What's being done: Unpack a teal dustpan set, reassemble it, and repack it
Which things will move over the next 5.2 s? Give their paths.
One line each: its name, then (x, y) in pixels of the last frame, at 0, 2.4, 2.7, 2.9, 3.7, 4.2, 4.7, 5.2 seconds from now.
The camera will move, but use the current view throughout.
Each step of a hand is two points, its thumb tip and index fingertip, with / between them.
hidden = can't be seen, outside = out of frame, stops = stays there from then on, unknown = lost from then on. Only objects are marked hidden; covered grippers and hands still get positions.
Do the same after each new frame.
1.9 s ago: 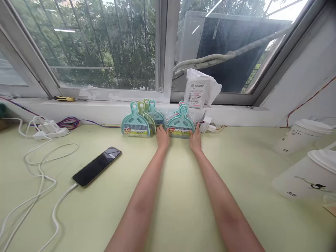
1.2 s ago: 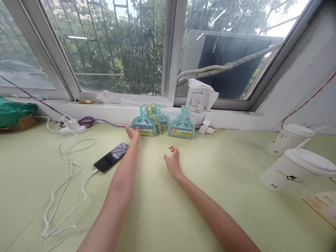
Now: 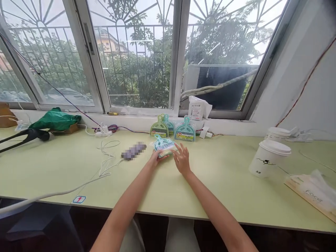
teal dustpan: (164, 145) (177, 146) (171, 150) (168, 146) (173, 156) (170, 148) (164, 156) (164, 156)
small teal brush with blue bristles: (164, 145) (176, 145) (170, 149) (168, 147) (177, 155) (172, 153) (198, 160) (204, 158)
colorful paper label card: (166, 150) (181, 151) (174, 157) (178, 157) (240, 155) stops
clear plastic bag: (163, 145) (121, 147) stops
right hand: (175, 153)/(171, 150) (183, 150)/(186, 148) (175, 157)/(176, 154) (179, 156)/(179, 153) (178, 147)/(180, 149) (176, 147)/(177, 149) (192, 154)/(196, 154) (198, 155)/(198, 154)

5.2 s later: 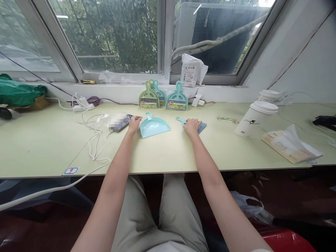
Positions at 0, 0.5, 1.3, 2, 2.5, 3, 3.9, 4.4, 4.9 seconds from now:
teal dustpan: (154, 127) (174, 130) (175, 133) (159, 119) (153, 118) (152, 119) (151, 118) (159, 117) (162, 118)
small teal brush with blue bristles: (193, 125) (174, 129) (175, 133) (159, 120) (153, 119) (152, 120) (152, 119) (159, 116) (161, 117)
colorful paper label card: (228, 120) (228, 120) (228, 120) (228, 120) (190, 119) (177, 126) (171, 128) (165, 121) (165, 123)
left hand: (141, 118)/(143, 119) (167, 133)/(162, 138) (158, 130)/(160, 132) (157, 122)/(153, 117) (149, 117)/(147, 116) (149, 120)/(146, 117) (149, 120)/(144, 116) (160, 121)/(153, 118) (162, 124)/(156, 118)
right hand: (188, 123)/(188, 123) (172, 125)/(172, 121) (167, 131)/(165, 122) (200, 112)/(207, 108) (199, 126)/(195, 119) (184, 130)/(179, 128) (171, 129)/(171, 127) (161, 127)/(162, 119) (167, 123)/(169, 119)

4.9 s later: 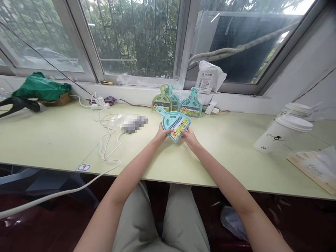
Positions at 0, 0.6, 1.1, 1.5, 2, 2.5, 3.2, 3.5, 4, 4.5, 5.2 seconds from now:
teal dustpan: (175, 124) (179, 125) (180, 125) (183, 125) (181, 131) (176, 128) (184, 117) (182, 117) (184, 116) (188, 114) (188, 115)
small teal brush with blue bristles: (174, 122) (179, 124) (180, 124) (182, 125) (180, 130) (175, 126) (183, 115) (182, 115) (184, 115) (188, 113) (188, 113)
colorful paper label card: (179, 130) (185, 129) (186, 127) (190, 127) (188, 131) (182, 131) (190, 123) (189, 123) (190, 124) (193, 121) (193, 122)
clear plastic bag: (118, 120) (128, 121) (153, 130) (145, 133) (148, 125) (159, 112) (169, 106) (171, 110) (178, 107) (184, 106) (187, 108)
left hand: (175, 130)/(169, 122) (143, 127)/(146, 125) (164, 135)/(168, 135) (165, 135)/(165, 132) (154, 133)/(159, 130) (158, 125)/(164, 119) (164, 113)/(170, 113) (174, 122)/(178, 120) (179, 123)/(182, 120) (179, 122)/(179, 116) (182, 124)/(178, 121)
right hand: (180, 129)/(182, 125) (185, 129)/(189, 126) (187, 129)/(191, 126) (191, 129)/(194, 125) (190, 133)/(192, 128) (182, 131)/(186, 128) (189, 125)/(192, 123) (187, 124)/(189, 123) (187, 124)/(190, 122) (191, 122)/(194, 120) (189, 124)/(193, 120)

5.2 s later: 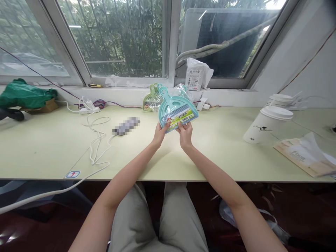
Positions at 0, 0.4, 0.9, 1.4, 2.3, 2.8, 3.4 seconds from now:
teal dustpan: (176, 113) (180, 112) (174, 115) (160, 118) (172, 122) (175, 119) (180, 112)
small teal brush with blue bristles: (176, 111) (180, 110) (174, 115) (160, 117) (172, 121) (175, 119) (180, 113)
colorful paper label card: (180, 119) (183, 119) (178, 123) (163, 124) (174, 128) (176, 126) (180, 121)
clear plastic bag: (174, 106) (180, 108) (175, 113) (159, 118) (172, 121) (175, 118) (180, 111)
left hand: (170, 122)/(168, 119) (177, 127)/(175, 123) (171, 126)/(168, 121) (156, 125)/(157, 122) (168, 128)/(160, 119) (170, 127)/(172, 125) (171, 120)/(170, 119)
right hand: (178, 121)/(182, 117) (182, 120)/(186, 116) (176, 123)/(179, 120) (177, 128)/(175, 121) (184, 124)/(185, 120) (188, 123)/(190, 122) (190, 119)/(193, 119)

